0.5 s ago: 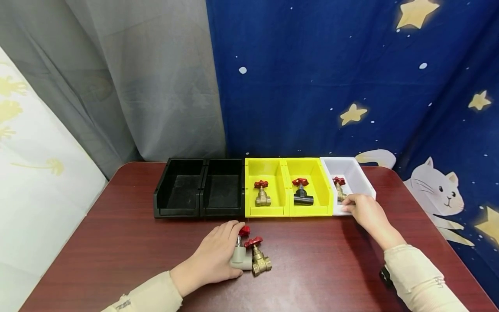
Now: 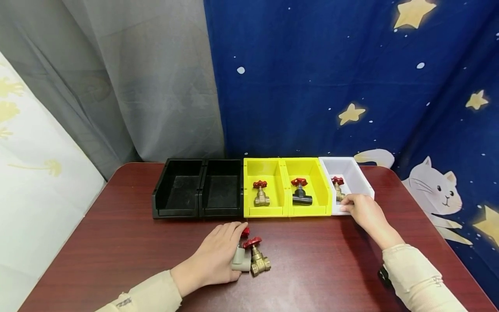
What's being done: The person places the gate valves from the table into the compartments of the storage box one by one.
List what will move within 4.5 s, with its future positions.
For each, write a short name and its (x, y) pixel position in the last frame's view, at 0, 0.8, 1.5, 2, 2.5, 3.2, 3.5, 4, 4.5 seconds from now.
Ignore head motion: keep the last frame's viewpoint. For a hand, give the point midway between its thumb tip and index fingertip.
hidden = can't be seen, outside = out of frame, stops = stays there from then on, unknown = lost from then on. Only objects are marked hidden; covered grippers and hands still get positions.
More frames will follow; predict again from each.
gray plastic gate valve with red handwheel: (239, 254) (225, 224) (223, 198) (226, 188) (227, 187) (229, 190) (229, 192) (227, 191) (225, 190)
left hand: (239, 248) (225, 219) (222, 193) (224, 184) (226, 183) unknown

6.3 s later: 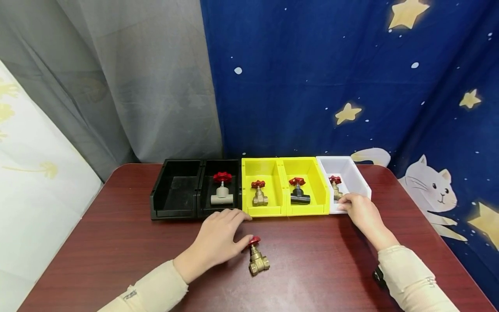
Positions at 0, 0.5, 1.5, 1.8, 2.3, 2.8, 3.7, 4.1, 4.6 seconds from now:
brass gate valve with red handwheel: (257, 257) (257, 257) (259, 257) (259, 257) (258, 260) (254, 260) (219, 256) (201, 245) (189, 230)
left hand: (247, 229) (262, 246) (260, 258) (260, 257) (261, 260) (258, 257) (223, 253) (205, 240) (190, 223)

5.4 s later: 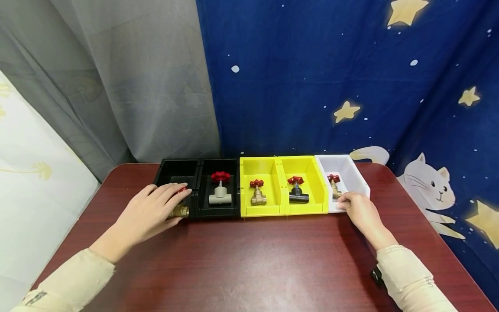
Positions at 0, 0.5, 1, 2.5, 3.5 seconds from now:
brass gate valve with red handwheel: (179, 207) (176, 195) (174, 193) (180, 198) (180, 198)
left hand: (180, 204) (177, 192) (175, 190) (180, 196) (180, 195)

